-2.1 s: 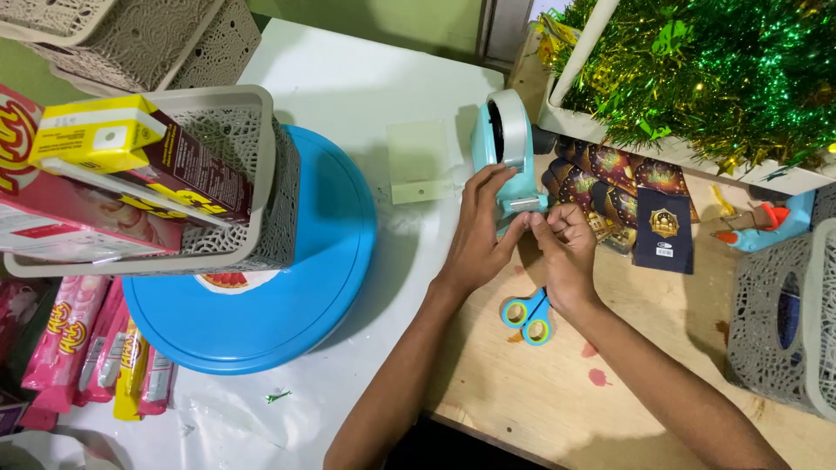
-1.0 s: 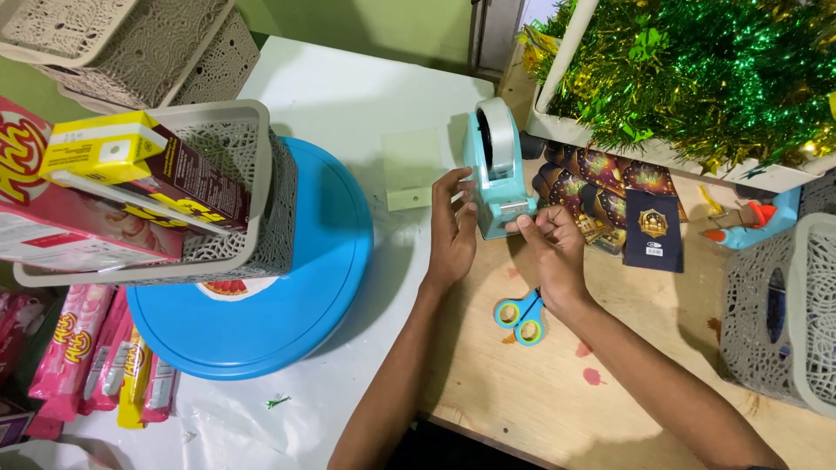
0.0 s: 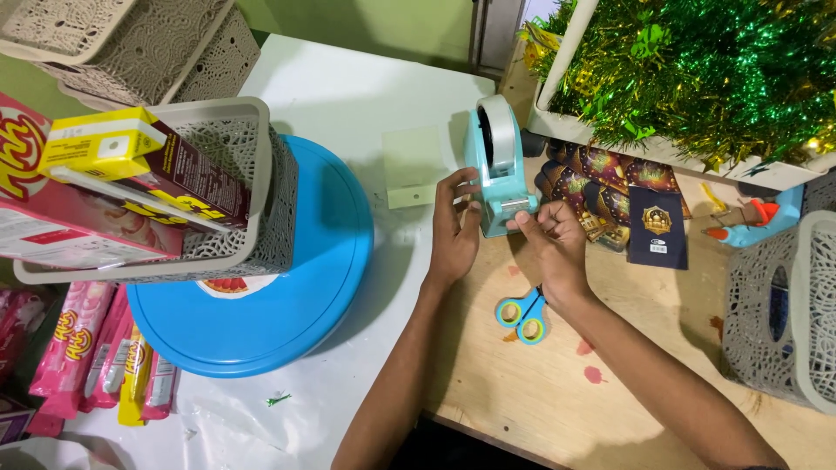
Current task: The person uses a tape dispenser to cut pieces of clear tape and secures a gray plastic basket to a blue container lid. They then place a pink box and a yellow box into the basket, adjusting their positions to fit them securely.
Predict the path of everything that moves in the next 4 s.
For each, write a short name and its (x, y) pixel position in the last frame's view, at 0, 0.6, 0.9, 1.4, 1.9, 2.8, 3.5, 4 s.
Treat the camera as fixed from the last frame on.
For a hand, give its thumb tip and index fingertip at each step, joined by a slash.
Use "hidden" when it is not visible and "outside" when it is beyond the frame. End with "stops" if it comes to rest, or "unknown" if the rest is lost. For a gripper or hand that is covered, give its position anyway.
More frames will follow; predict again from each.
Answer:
piece of clear tape: (515, 225) (507, 232) (507, 232) (514, 229) (510, 220) (512, 214) (530, 208) (532, 209)
left hand: (472, 204)/(471, 169) (476, 202)/(472, 169) (471, 199)/(468, 170) (486, 209)/(498, 187) (494, 212)/(506, 204) (496, 212)/(506, 200) (497, 211)/(515, 195) (497, 216)/(529, 211)
right hand: (524, 211)/(540, 218) (509, 220)/(529, 222) (512, 222)/(533, 221) (518, 224)/(549, 217) (509, 229)/(548, 209) (510, 229)/(545, 205) (536, 229)/(560, 205) (535, 234)/(557, 204)

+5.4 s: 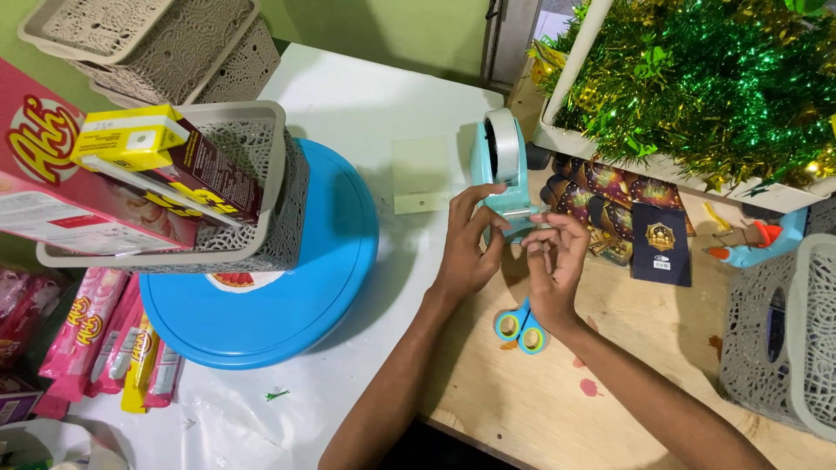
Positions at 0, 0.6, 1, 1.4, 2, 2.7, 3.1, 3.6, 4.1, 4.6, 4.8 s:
piece of clear tape: (520, 225) (518, 222) (507, 217) (506, 217) (511, 217) (510, 217) (507, 219) (503, 220) (492, 219) (507, 228) (506, 228)
left hand: (496, 225)/(507, 230) (505, 221)/(500, 197) (488, 212)/(492, 193) (488, 212)/(493, 193) (489, 213)/(492, 195) (489, 213)/(492, 195) (488, 214)/(491, 195) (488, 213)/(491, 195) (478, 213)/(482, 195) stops
right hand: (530, 245)/(552, 220) (527, 248)/(548, 220) (524, 249)/(539, 221) (520, 250)/(532, 218) (520, 248)/(536, 222) (518, 252)/(529, 224) (516, 252)/(524, 228) (511, 251)/(517, 230) (503, 254)/(500, 236) (519, 248)/(543, 228) (514, 249)/(536, 226)

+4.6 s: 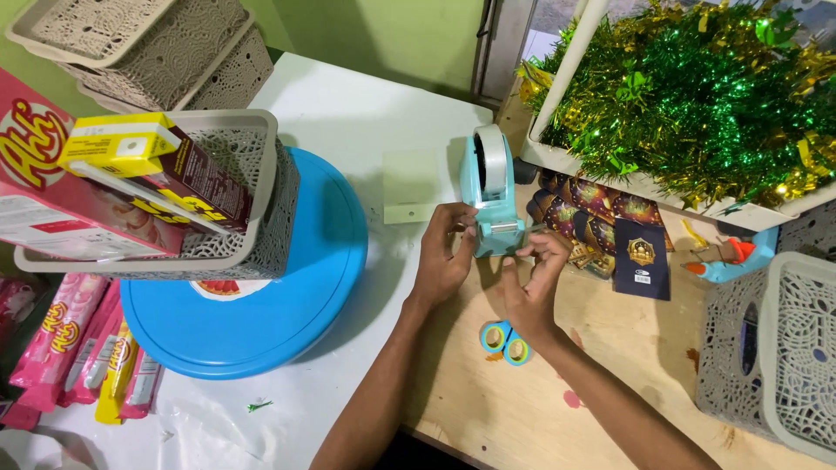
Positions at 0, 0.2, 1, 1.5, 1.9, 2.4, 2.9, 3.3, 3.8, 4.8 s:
right hand: (508, 260)/(532, 241) (503, 260)/(524, 239) (504, 260)/(527, 239) (506, 260)/(518, 242) (507, 261)/(533, 242) (506, 262)/(526, 243) (503, 265)/(518, 243) (500, 267)/(513, 246) (497, 269)/(502, 251) (491, 274)/(491, 259)

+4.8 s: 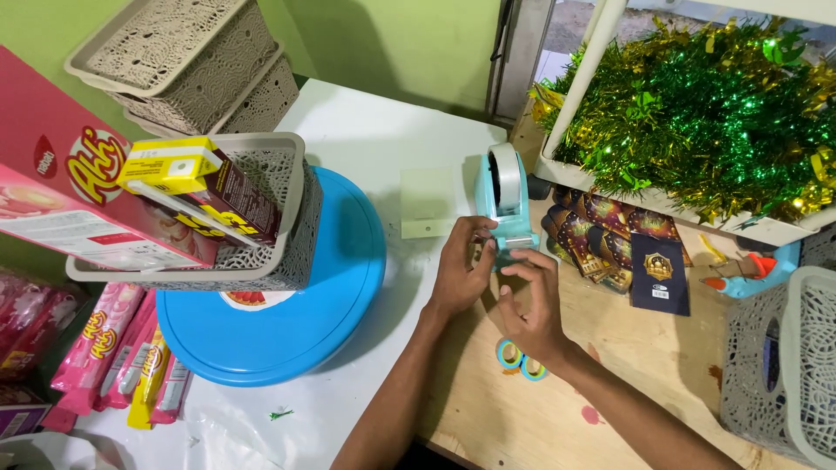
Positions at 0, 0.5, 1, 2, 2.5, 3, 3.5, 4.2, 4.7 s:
left hand: (490, 241)/(493, 222) (491, 241)/(494, 222) (489, 241)/(492, 222) (475, 234)/(486, 221) stops
right hand: (505, 286)/(504, 271) (506, 285)/(507, 273) (506, 283)/(504, 276) (495, 285)/(487, 275) (511, 281)/(516, 259) (506, 292)/(511, 259) (511, 290)/(519, 254) (503, 296)/(503, 260) (506, 290)/(512, 259)

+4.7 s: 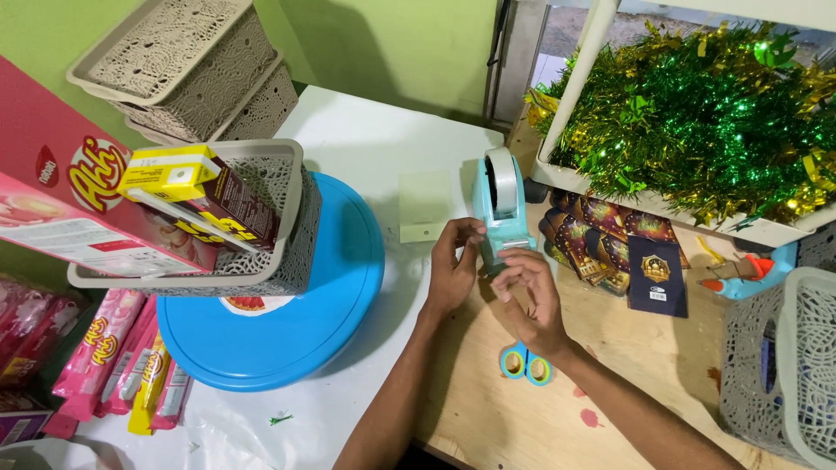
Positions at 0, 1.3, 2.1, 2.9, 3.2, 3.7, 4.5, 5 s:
piece of clear tape: (489, 251) (497, 250) (359, 253) (281, 255) (263, 259) (274, 269) (190, 292) (124, 304)
left hand: (472, 235)/(480, 224) (473, 236)/(481, 225) (352, 268)/(351, 251) (276, 273)/(280, 257) (258, 281)/(259, 273) (268, 290)/(272, 284) (205, 294)/(187, 283) (134, 298)/(107, 271)
right hand: (502, 292)/(508, 261) (515, 281)/(523, 251) (382, 272)/(362, 242) (302, 279)/(280, 245) (285, 289)/(261, 256) (300, 287)/(281, 256) (274, 284)/(258, 255) (289, 280)/(266, 243)

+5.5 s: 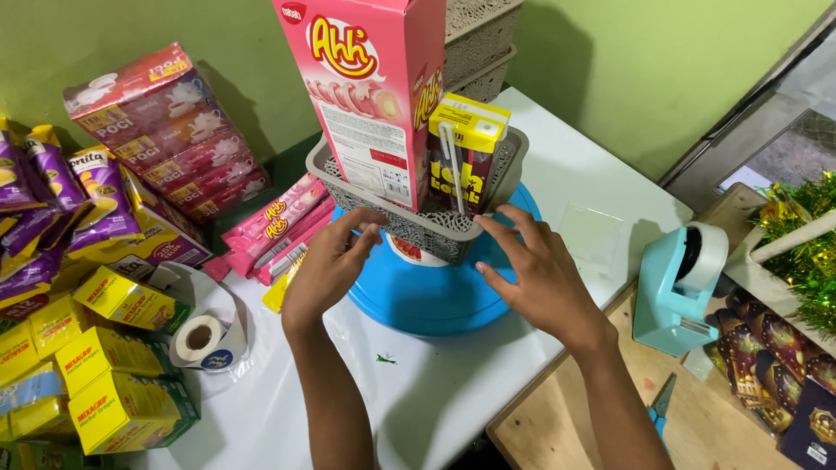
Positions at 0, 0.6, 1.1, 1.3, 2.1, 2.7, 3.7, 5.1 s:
gray lace-pattern plastic basket: (418, 196) (404, 202) (403, 203) (406, 200) (425, 190) (421, 186) stops
pink Ahh snack box: (367, 94) (375, 113) (377, 113) (376, 111) (423, 105) stops
yellow and brown drink carton: (464, 154) (474, 143) (475, 143) (478, 142) (510, 130) stops
piece of clear tape: (371, 232) (355, 252) (328, 260) (328, 252) (365, 263) (412, 240) (409, 220) (407, 212)
left hand: (375, 227)/(390, 222) (332, 247)/(356, 223) (325, 239)/(337, 226) (324, 234)/(341, 219) (372, 259)/(372, 211) (407, 249)/(400, 178) (397, 238)/(397, 215) (391, 237)/(405, 212)
right hand: (480, 265)/(477, 223) (481, 252)/(493, 198) (466, 253)/(461, 220) (465, 253)/(460, 219) (484, 246)/(491, 207) (417, 237)/(419, 240) (426, 212)/(443, 218) (439, 217)/(413, 210)

